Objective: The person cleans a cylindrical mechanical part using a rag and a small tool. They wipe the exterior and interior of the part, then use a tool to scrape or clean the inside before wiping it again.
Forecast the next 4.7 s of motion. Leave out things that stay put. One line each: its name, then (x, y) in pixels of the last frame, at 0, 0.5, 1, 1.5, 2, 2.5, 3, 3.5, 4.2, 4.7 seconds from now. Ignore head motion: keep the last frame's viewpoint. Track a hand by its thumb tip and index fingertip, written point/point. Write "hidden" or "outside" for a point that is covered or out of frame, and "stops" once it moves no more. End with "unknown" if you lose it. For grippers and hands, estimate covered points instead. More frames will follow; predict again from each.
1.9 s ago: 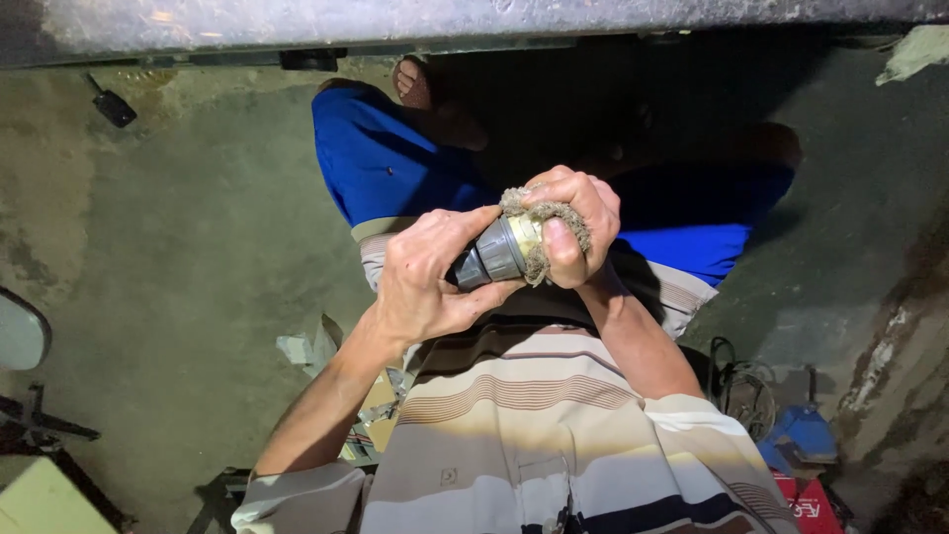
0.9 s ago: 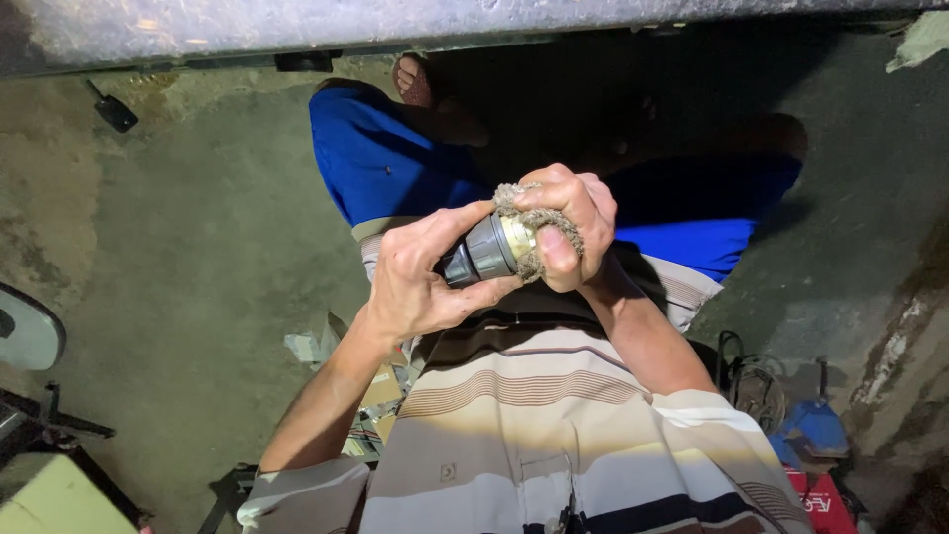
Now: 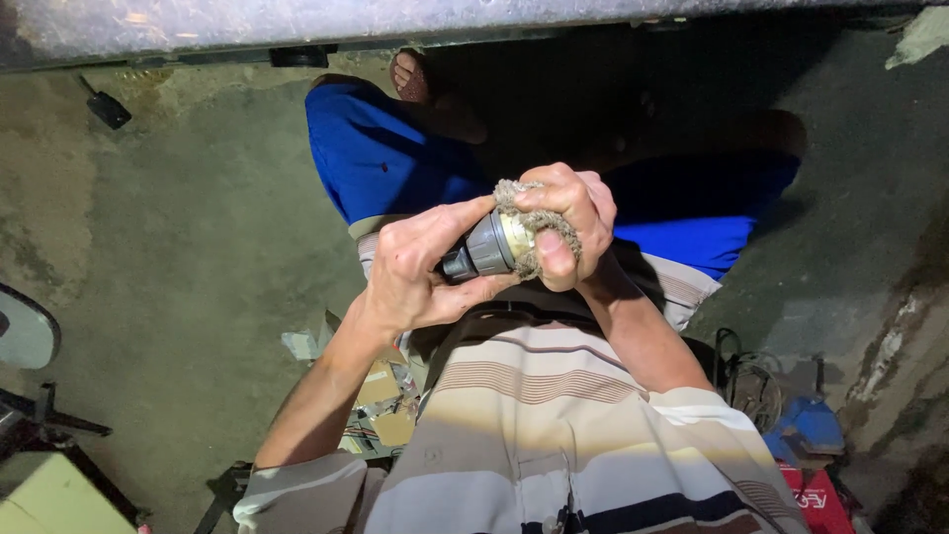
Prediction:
cylindrical drill chuck and gearbox: (485, 248) (488, 251) (486, 257) (481, 250) (509, 228) (507, 242) (496, 243) (490, 247) (496, 252) (508, 201)
dirty brown rag: (538, 224) (533, 231) (528, 242) (531, 237) (547, 208) (551, 226) (526, 230) (523, 238) (529, 241) (545, 189)
left hand: (516, 277)/(497, 202) (516, 285)/(493, 212) (513, 293)/(483, 249) (504, 292)/(488, 224) (507, 253)/(498, 195) (501, 271)/(494, 204) (485, 254)/(475, 225) (502, 290)/(479, 254) (515, 294)/(486, 257) (513, 231)/(495, 210)
right hand: (538, 231)/(514, 200) (527, 245)/(509, 212) (518, 250)/(505, 223) (521, 254)/(507, 218) (558, 216)/(540, 202) (561, 227)/(541, 208) (524, 231)/(510, 208) (514, 251)/(506, 230) (514, 245)/(499, 222) (522, 189)/(512, 186)

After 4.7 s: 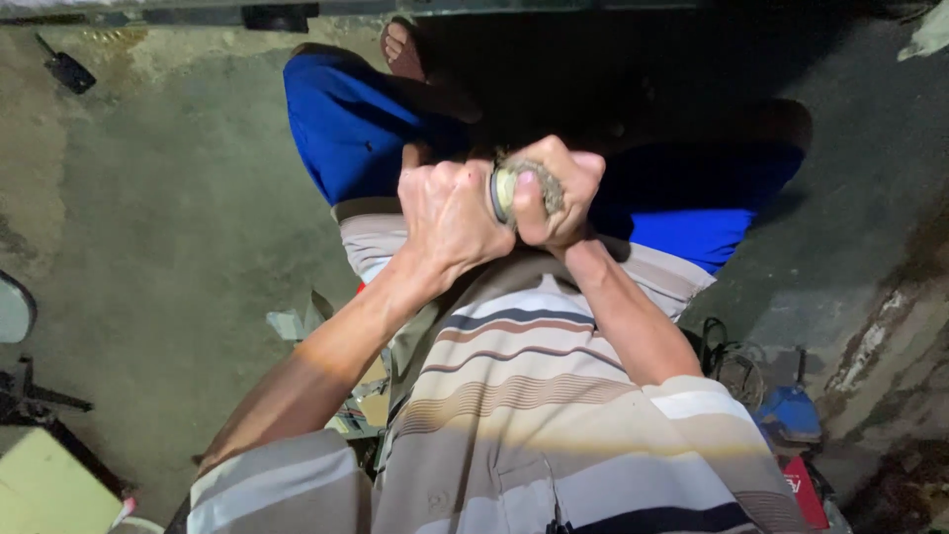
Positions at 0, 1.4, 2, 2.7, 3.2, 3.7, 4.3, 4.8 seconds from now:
cylindrical drill chuck and gearbox: (498, 194) (452, 223) (477, 223) (481, 229) (486, 245) stops
dirty brown rag: (538, 184) (515, 194) (520, 208) (525, 217) (532, 236) (538, 242) stops
left hand: (503, 225)/(485, 203) (446, 272)/(437, 217) (464, 229)/(464, 189) (473, 262)/(462, 201) (507, 298)/(483, 196) (505, 296)/(497, 228) (519, 283)/(498, 217) (506, 289)/(481, 217)
right hand: (513, 182)/(503, 178) (566, 218)/(500, 155) (498, 180)/(499, 197) (514, 202)/(499, 200) (522, 231)/(502, 212) (527, 241)/(512, 223) (540, 232)/(525, 214) (535, 235)/(518, 213)

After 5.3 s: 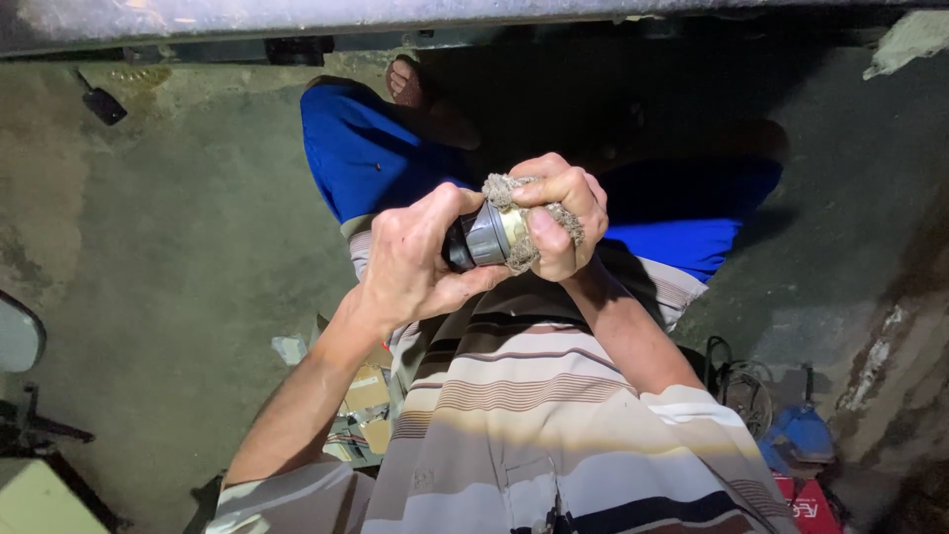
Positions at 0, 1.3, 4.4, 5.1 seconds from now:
cylindrical drill chuck and gearbox: (482, 237) (479, 236) (431, 172) (440, 145)
dirty brown rag: (532, 221) (538, 216) outside outside
left hand: (505, 273)/(479, 211) (504, 265)/(483, 202) (470, 201)/(425, 131) (514, 175)/(453, 76)
right hand: (532, 213)/(514, 202) (535, 216)/(518, 199) outside unknown

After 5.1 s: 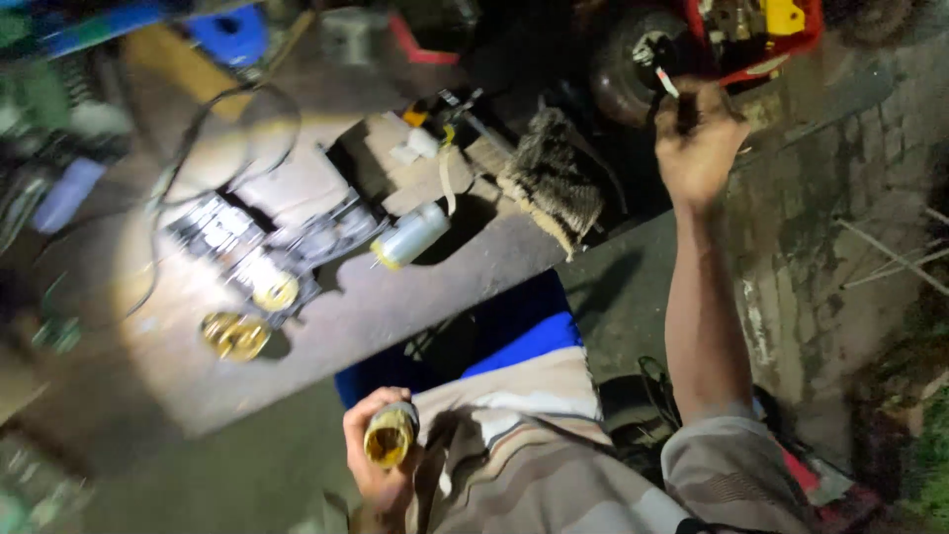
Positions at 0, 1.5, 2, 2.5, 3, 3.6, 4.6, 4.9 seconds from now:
cylindrical drill chuck and gearbox: (390, 436) (307, 375) (307, 385) (306, 382) (294, 385) (292, 387) (284, 395) (288, 398)
metal tweezers: hidden hidden hidden hidden hidden hidden (440, 233) (315, 343)
left hand: (414, 442)/(385, 403) (347, 369)/(298, 349) (342, 382)/(298, 355) (342, 381)/(298, 352) (330, 384)/(288, 357) (331, 384)/(293, 361) (320, 396)/(279, 373) (322, 400)/(279, 376)
right hand: (678, 98)/(674, 89) (444, 285)/(438, 281) (453, 283)/(447, 278) (434, 290)/(430, 287) (329, 300)/(325, 299) (546, 187)/(544, 179) (445, 208)/(437, 208) (311, 344)/(314, 332)

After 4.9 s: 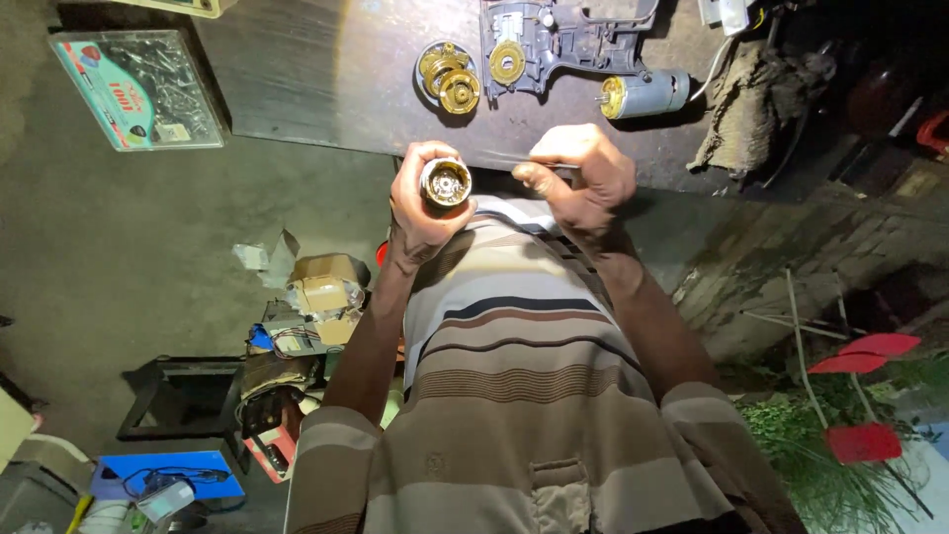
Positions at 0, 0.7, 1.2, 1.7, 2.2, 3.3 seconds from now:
cylindrical drill chuck and gearbox: (446, 182) (443, 181) (444, 181) (442, 183) (442, 177) (426, 169)
metal tweezers: (531, 160) (543, 143) (481, 137) (538, 110) (557, 97) (495, 122)
greasy round gear piece: (458, 92) (458, 92) (458, 92) (480, 94) (496, 100) (470, 89)
left hand: (472, 200)/(451, 160) (468, 198)/(448, 155) (469, 199)/(448, 155) (466, 199)/(449, 161) (467, 194)/(450, 153) (465, 183)/(436, 142)
right hand: (523, 158)/(540, 152) (514, 138)/(518, 134) (480, 144)/(471, 152) (527, 111)/(538, 104) (561, 96)/(569, 86) (492, 123)/(502, 132)

